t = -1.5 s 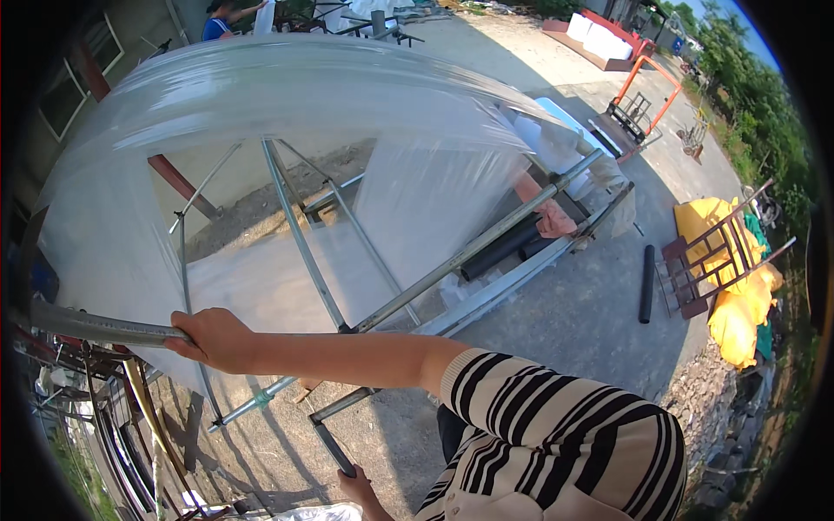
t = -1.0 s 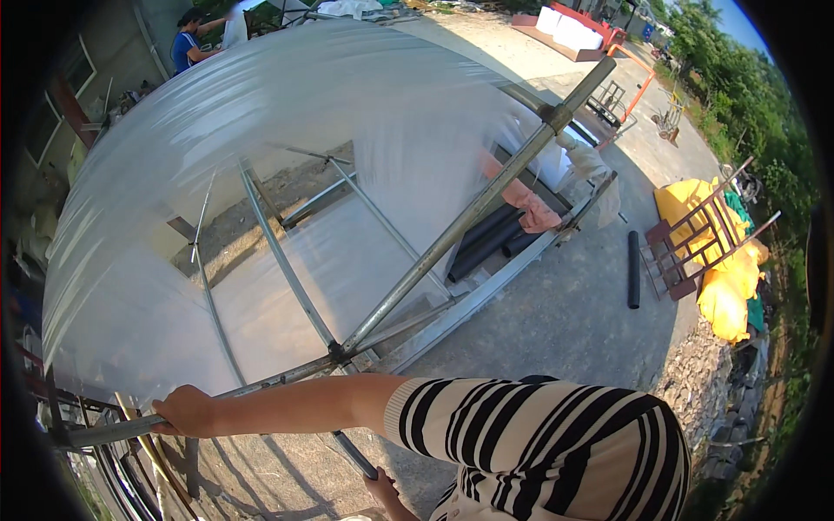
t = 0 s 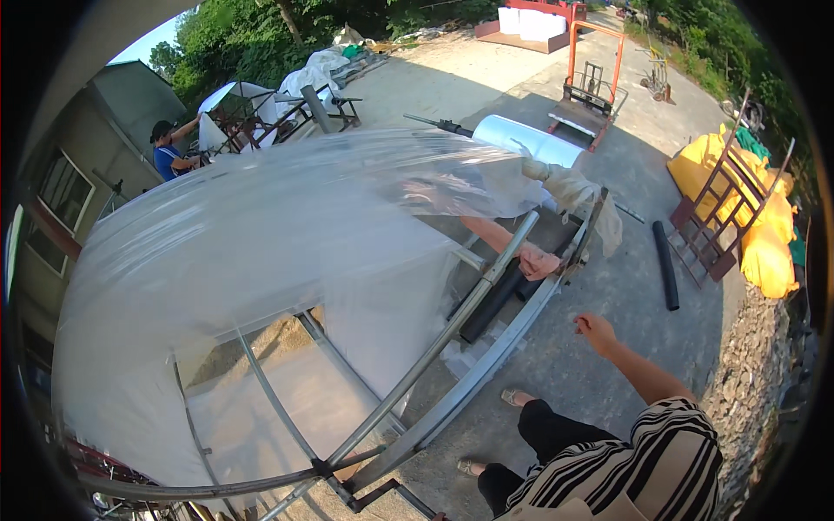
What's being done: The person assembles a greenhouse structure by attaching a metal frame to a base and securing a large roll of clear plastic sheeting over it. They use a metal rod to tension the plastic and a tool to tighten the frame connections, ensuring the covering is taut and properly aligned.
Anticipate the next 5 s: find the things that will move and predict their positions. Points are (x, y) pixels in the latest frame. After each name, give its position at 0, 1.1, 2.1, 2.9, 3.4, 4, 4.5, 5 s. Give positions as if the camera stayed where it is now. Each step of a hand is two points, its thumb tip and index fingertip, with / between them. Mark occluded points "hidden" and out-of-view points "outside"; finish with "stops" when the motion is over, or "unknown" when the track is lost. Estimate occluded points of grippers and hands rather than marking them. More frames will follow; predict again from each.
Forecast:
metal winding frame with hand crank: (280, 414) (284, 415) (282, 428) (320, 405) (279, 416) (283, 410) (274, 414) (300, 410)
clear plastic sheeting: (261, 241) (248, 253) (332, 302) (375, 263) (211, 233) (242, 250) (200, 248) (357, 319)
left hand: (442, 510)/(441, 520) outside outside outside (442, 512)/(444, 516) (467, 516)/outside outside outside
right hand: (576, 324)/(573, 325) (459, 502)/(451, 508) outside outside (436, 519)/(437, 516) outside/(437, 518) outside outside

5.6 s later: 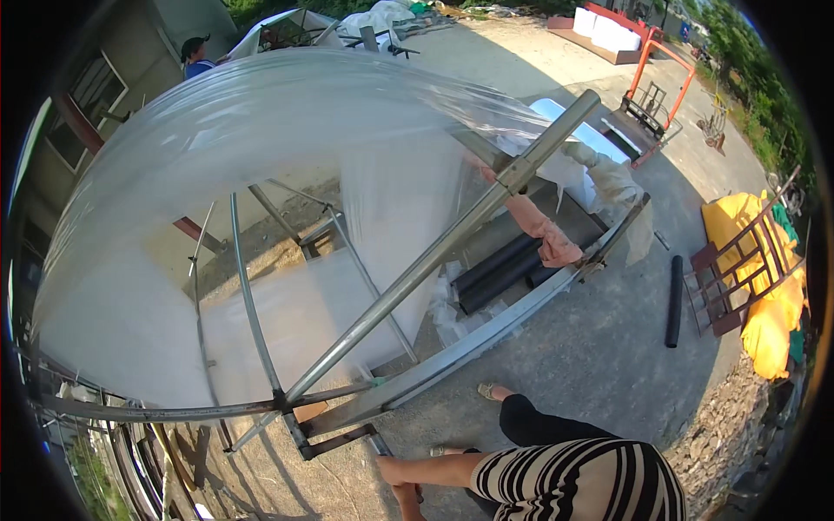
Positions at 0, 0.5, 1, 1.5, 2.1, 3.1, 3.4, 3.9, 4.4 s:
metal winding frame with hand crank: (255, 332) (256, 336) (251, 328) (284, 337) (249, 329) (257, 347) (283, 338) (259, 330) (250, 330)
clear plastic sheeting: (267, 130) (252, 143) (212, 144) (397, 179) (275, 144) (279, 307) (385, 196) (203, 131) (210, 115)
left hand: (409, 461)/(414, 467) (395, 506)/(394, 514) outside (335, 508)/(332, 513) (438, 470)/(432, 475) outside (330, 509)/(325, 511) (428, 465)/(422, 467) outside
right hand: (398, 479)/(401, 474) (371, 518)/(375, 508) outside (308, 514)/(314, 511) (414, 473)/(420, 469) outside (303, 512)/(310, 507) (408, 466)/(413, 463) outside/(340, 517)

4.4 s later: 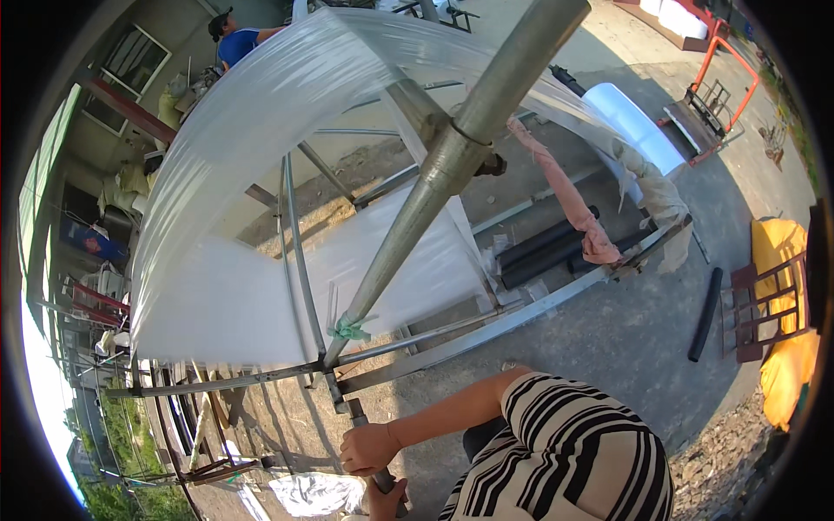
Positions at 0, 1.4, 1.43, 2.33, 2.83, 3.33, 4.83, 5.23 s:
metal winding frame with hand crank: (308, 300) (310, 296) (311, 290) (306, 304) (319, 293) (304, 320) (314, 302) (309, 291)
clear plastic sheeting: (267, 104) (210, 148) (321, 105) (207, 159) (381, 258) (389, 202) (398, 252) (376, 234)
left hand: (402, 480)/(393, 481) (450, 429)/(444, 432) (451, 430)/(444, 432) (311, 478)/(298, 474) (392, 441)/(385, 445) (459, 443)/(447, 443) (453, 432)/(446, 432) (379, 488)/(369, 484)
right hand: (354, 474)/(361, 464) (432, 429)/(436, 424) (431, 429)/(436, 424) (280, 473)/(282, 465) (374, 443)/(379, 439) (427, 443)/(435, 433) (429, 432)/(437, 427) (333, 476)/(342, 466)

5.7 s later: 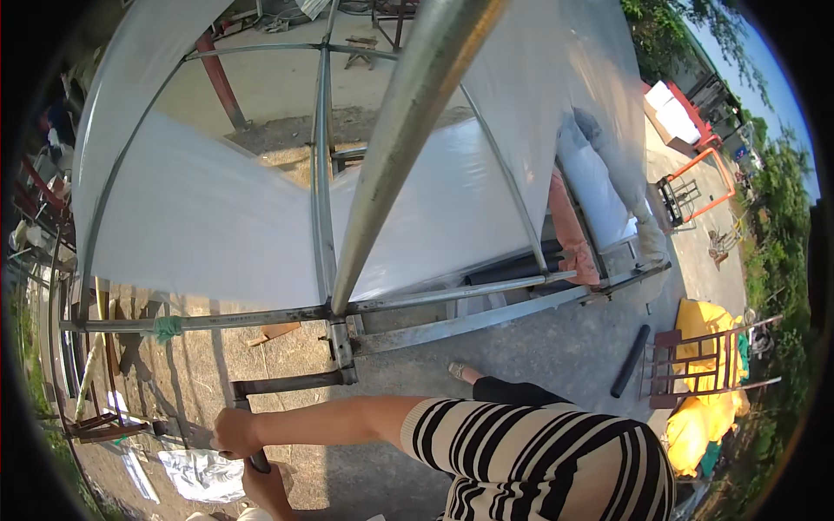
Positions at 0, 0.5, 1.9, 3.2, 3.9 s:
metal winding frame with hand crank: (325, 241) (320, 223) (336, 233) (331, 234) (300, 233)
clear plastic sheeting: (424, 208) (487, 176) (526, 114) (521, 104) (366, 27)
left hand: (269, 464)/(252, 455) (383, 421)/(377, 425) (322, 434)/(315, 434) (267, 480)/(250, 470) (413, 423)/(402, 428)
right hand: (230, 451)/(235, 441) (363, 419)/(367, 417) (305, 411)/(307, 410) (255, 448)/(253, 443) (393, 407)/(392, 406)

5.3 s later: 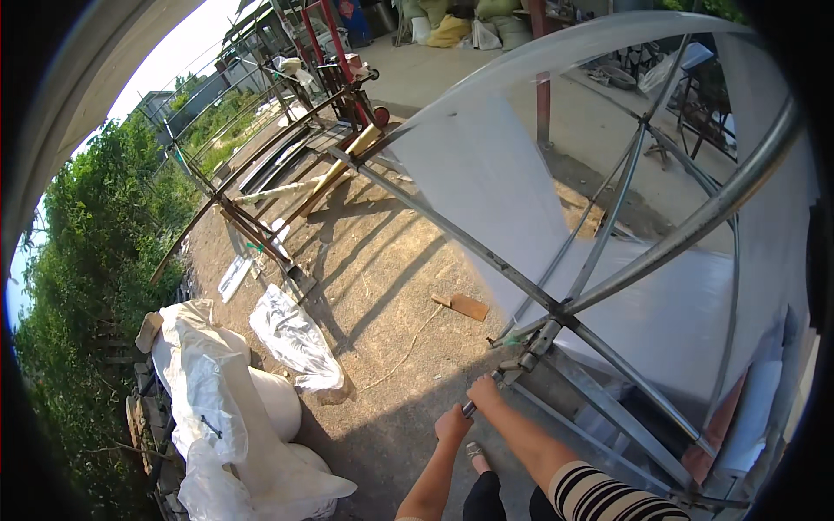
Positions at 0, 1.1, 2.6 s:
clear plastic sheeting: (521, 215) (623, 45) (684, 81)
left hand: (469, 420)/(460, 413) (394, 361)/(387, 357) (385, 373)/(380, 360)
right hand: (474, 395)/(475, 395) (411, 328)/(409, 327) (408, 346)/(411, 340)

